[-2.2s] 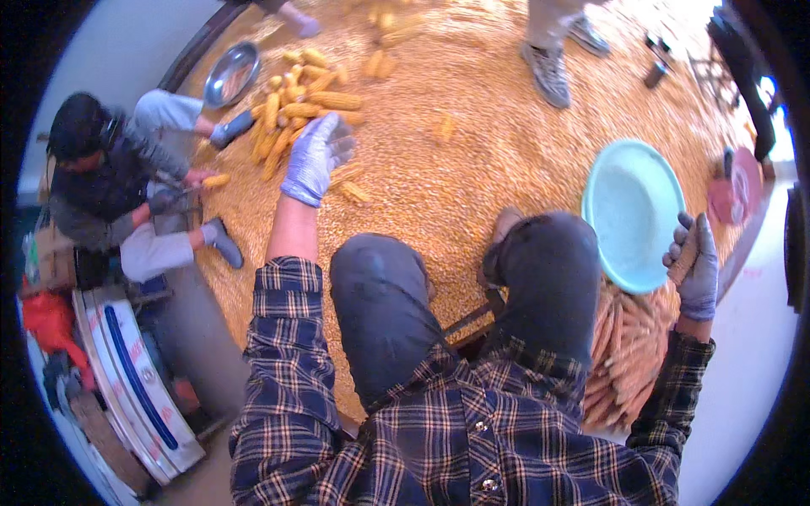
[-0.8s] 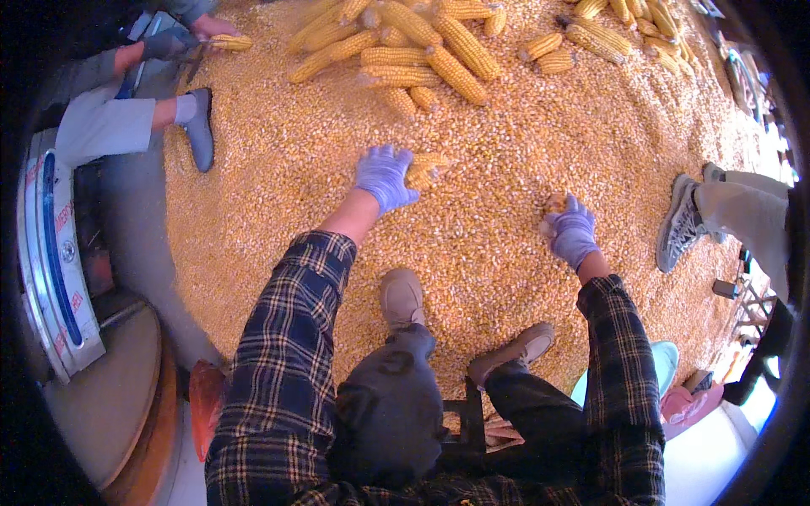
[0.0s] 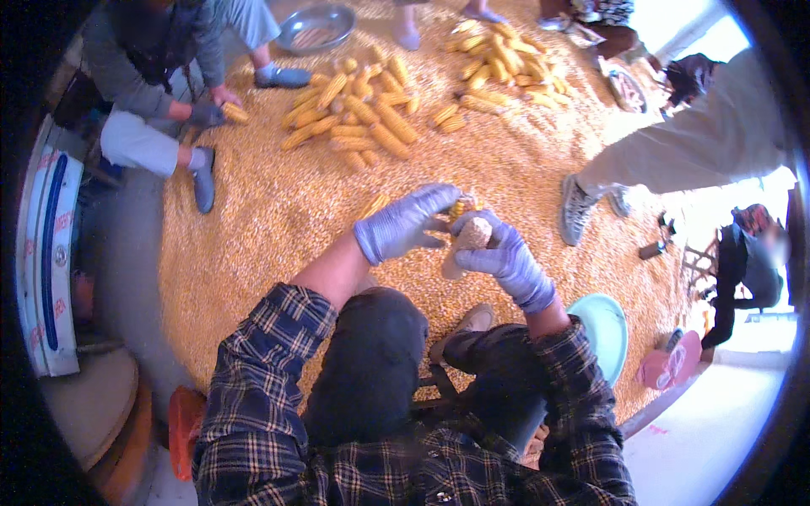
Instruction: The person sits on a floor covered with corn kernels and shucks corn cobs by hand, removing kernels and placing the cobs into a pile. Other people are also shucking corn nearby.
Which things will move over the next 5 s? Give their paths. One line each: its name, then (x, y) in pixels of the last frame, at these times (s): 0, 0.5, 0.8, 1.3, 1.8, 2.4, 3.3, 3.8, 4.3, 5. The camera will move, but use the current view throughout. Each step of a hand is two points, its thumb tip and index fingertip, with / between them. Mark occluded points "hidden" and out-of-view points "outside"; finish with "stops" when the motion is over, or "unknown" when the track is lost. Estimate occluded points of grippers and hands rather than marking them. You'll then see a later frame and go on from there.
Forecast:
bare pale corn cob: (467, 245) (530, 296) (513, 291) (513, 282) (506, 287) (514, 290) (507, 284) (510, 277) (506, 271) (502, 269)
partly shelled corn ear with reddish cob: (463, 209) (504, 248) (501, 257) (498, 250) (496, 253) (506, 247) (491, 248) (502, 243) (494, 244) (489, 249)
left hand: (450, 191)/(459, 196) (496, 211)/(514, 223) (504, 227)/(500, 230) (496, 220)/(492, 226) (496, 223)/(486, 228) (502, 231)/(493, 229) (471, 211)/(478, 220) (492, 229)/(495, 239) (487, 227)/(488, 230) (488, 224)/(488, 231)
right hand: (457, 260)/(457, 232) (538, 276)/(530, 260) (513, 277)/(503, 265) (504, 271)/(501, 263) (497, 273)/(491, 264) (517, 266)/(505, 259) (499, 269)/(494, 260) (504, 259)/(499, 252) (489, 265)/(491, 257) (488, 265)/(493, 252)

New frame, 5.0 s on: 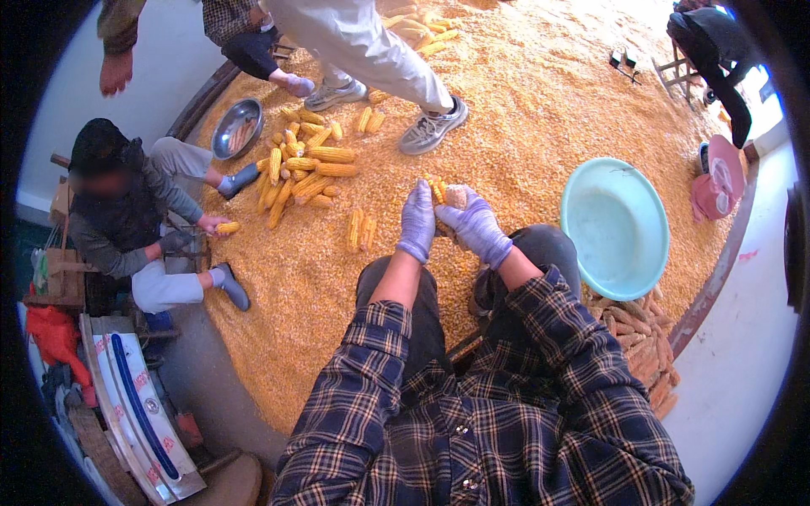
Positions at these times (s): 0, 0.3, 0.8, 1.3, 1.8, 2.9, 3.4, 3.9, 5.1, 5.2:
partly shelled corn ear with reddish cob: (437, 197) (436, 202) (439, 194) (440, 185) (439, 186) (447, 181) (434, 186) (442, 192) (430, 196) (433, 192)
left hand: (422, 180)/(435, 186) (413, 185)/(430, 182) (425, 185)/(436, 190) (434, 184)/(444, 200) (429, 190)/(434, 197) (447, 195)/(442, 199) (432, 183)/(435, 193) (421, 185)/(436, 193) (405, 180)/(419, 181) (411, 178)/(426, 179)
right hand: (437, 209)/(441, 198) (439, 208)/(438, 195) (442, 203)/(441, 189) (445, 196)/(451, 196) (446, 190)/(449, 188) (451, 188)/(454, 185) (442, 194)/(444, 192) (445, 193)/(445, 193) (433, 217)/(437, 216) (435, 211)/(439, 205)

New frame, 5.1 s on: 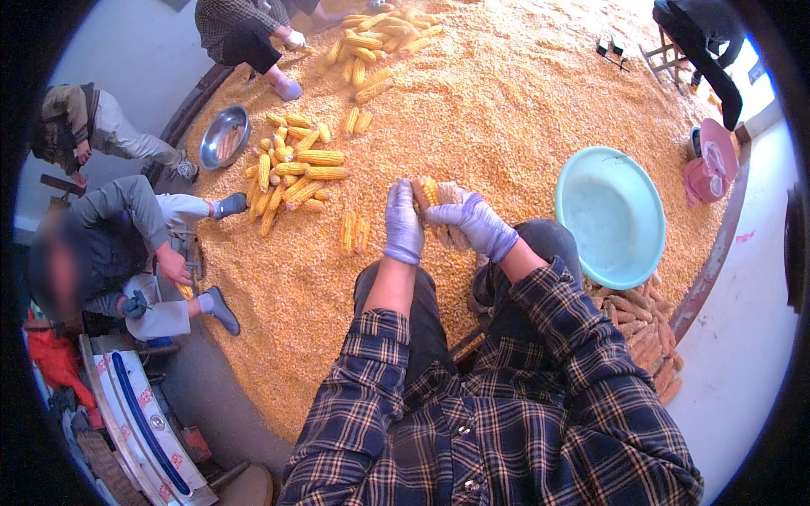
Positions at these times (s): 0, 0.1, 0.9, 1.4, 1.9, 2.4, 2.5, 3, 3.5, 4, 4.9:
bare pale corn cob: (452, 205) (453, 202) (461, 206) (464, 197) (468, 190) (461, 194) (462, 192) (450, 198) stops
partly shelled corn ear with reddish cob: (427, 196) (429, 191) (434, 186) (438, 180) (442, 184) (433, 179) (436, 179) (431, 191) (426, 187) (422, 192) (420, 193)
left hand: (400, 181)/(415, 182) (406, 179)/(421, 179) (422, 180)/(434, 183) (436, 187)/(442, 195) (434, 191)/(439, 204) (435, 188)/(436, 199) (436, 189)/(435, 199) (417, 178)/(423, 185) (413, 176)/(419, 183) (413, 179)/(419, 188) (398, 177)/(413, 182)
right hand: (432, 218)/(435, 216) (433, 212)/(436, 205) (443, 196)/(442, 193) (449, 184)/(448, 183) (448, 183)/(452, 177) (440, 194)/(443, 189) (442, 194)/(446, 190) (436, 210)/(438, 196) (431, 207)/(436, 194) (428, 208)/(434, 199) (429, 212)/(433, 201)

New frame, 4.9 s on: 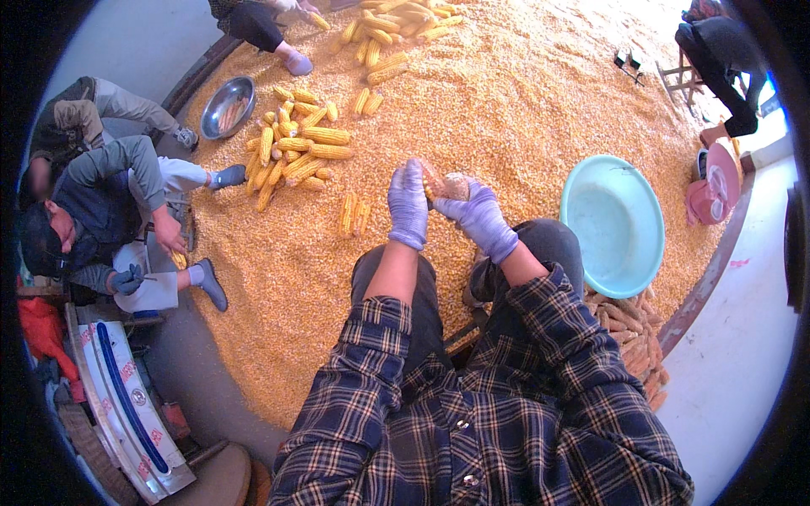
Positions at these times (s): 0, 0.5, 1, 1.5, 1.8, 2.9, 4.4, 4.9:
bare pale corn cob: (456, 192) (462, 199) (471, 205) (470, 192) (455, 192) (474, 184) (462, 184) (475, 178)
partly shelled corn ear with reddish cob: (430, 181) (430, 178) (441, 182) (433, 194) (431, 200) (434, 179) (433, 194) (436, 196)
left hand: (408, 162)/(423, 169) (422, 164)/(430, 168) (425, 170)/(430, 176) (408, 162)/(414, 173) (415, 161)/(415, 174) (405, 164)/(413, 166) (422, 181)/(430, 193) (426, 183)/(434, 199)
right hand: (438, 202)/(443, 191) (442, 191)/(444, 190) (457, 182)/(448, 185) (448, 179)/(447, 180) (438, 188)/(441, 189) (453, 185)/(458, 182) (453, 189)/(460, 183) (457, 181)/(462, 177)

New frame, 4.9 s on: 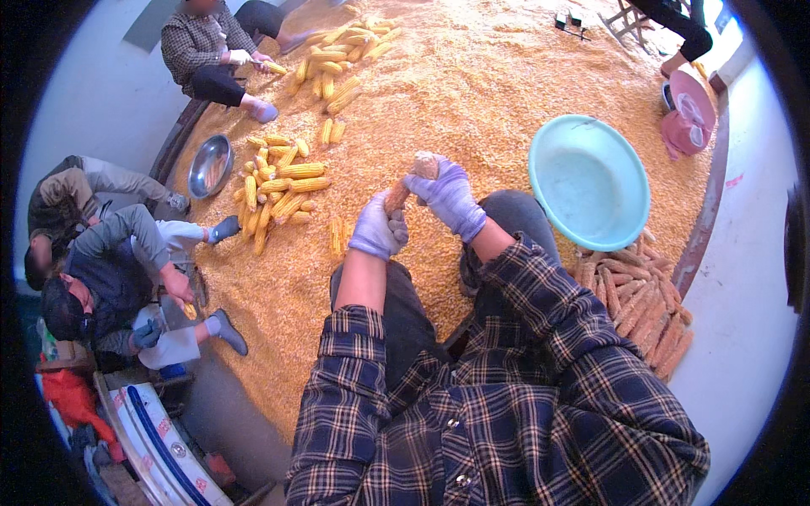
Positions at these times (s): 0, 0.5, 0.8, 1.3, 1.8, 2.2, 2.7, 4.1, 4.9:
bare pale corn cob: (425, 171) (439, 165) (424, 162) (695, 288) (698, 314) (613, 193) (385, 179) (410, 190) (395, 212)
long yellow corn ear: (335, 237) (335, 237) (335, 237) (335, 237) (335, 237) (335, 237) (342, 244) (356, 201) (346, 204)
left hand: (387, 189)/(397, 201) (388, 190)/(396, 202) (384, 181)/(401, 198) (368, 186)/(380, 197) (379, 189)/(389, 199) (281, 199)/(296, 201) (345, 253)/(335, 260) (318, 183)/(350, 180) (341, 187)/(341, 188)
right hand: (408, 178)/(414, 174) (416, 168)/(417, 168) (414, 171)/(414, 180) (685, 284)/(689, 284) (691, 314)/(696, 320) (599, 190)/(601, 179) (367, 179)/(379, 174) (389, 176)/(393, 182) (380, 185)/(374, 192)

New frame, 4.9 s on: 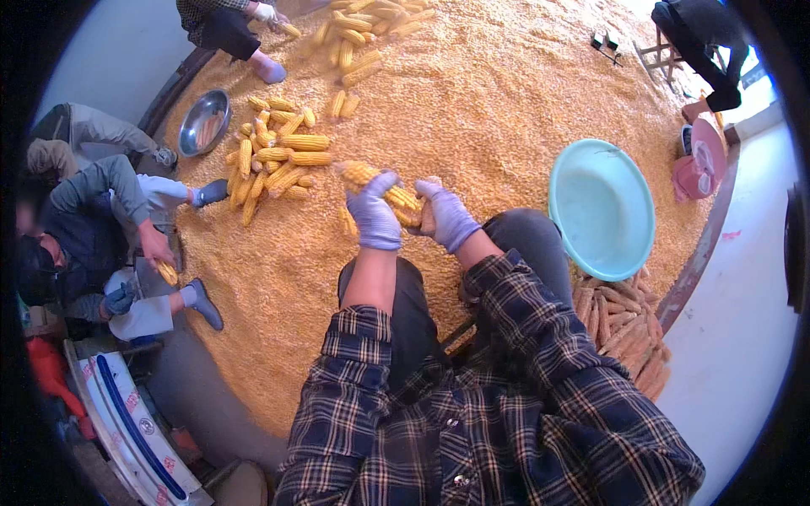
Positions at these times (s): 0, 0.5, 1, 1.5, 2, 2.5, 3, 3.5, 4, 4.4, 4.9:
bare pale corn cob: (430, 206) (425, 211) (410, 204) (423, 209) (403, 209) (433, 199) (432, 208) (420, 197) (424, 209) (426, 213) (418, 198)
long yellow corn ear: (383, 192) (389, 196) (377, 202) (391, 199) (376, 201) (384, 202) (385, 201) (382, 202) (385, 200) (398, 205) (388, 206)
left hand: (382, 174)/(380, 174) (401, 180)/(387, 175) (352, 174)/(357, 178) (389, 171)/(377, 173) (357, 176)/(366, 180) (342, 179)/(351, 181) (343, 178)/(352, 179) (354, 175)/(359, 180) (358, 175)/(362, 178) (386, 177)/(384, 176) (363, 174)/(368, 180)
right hand: (419, 177)/(411, 182) (405, 187)/(391, 191) (399, 212)/(408, 196) (405, 189)/(395, 191) (394, 209)/(406, 191) (431, 170)/(422, 176) (420, 186)/(418, 192) (402, 200)/(411, 194) (410, 184)/(406, 186) (413, 185)/(406, 188) (401, 201)/(403, 200)

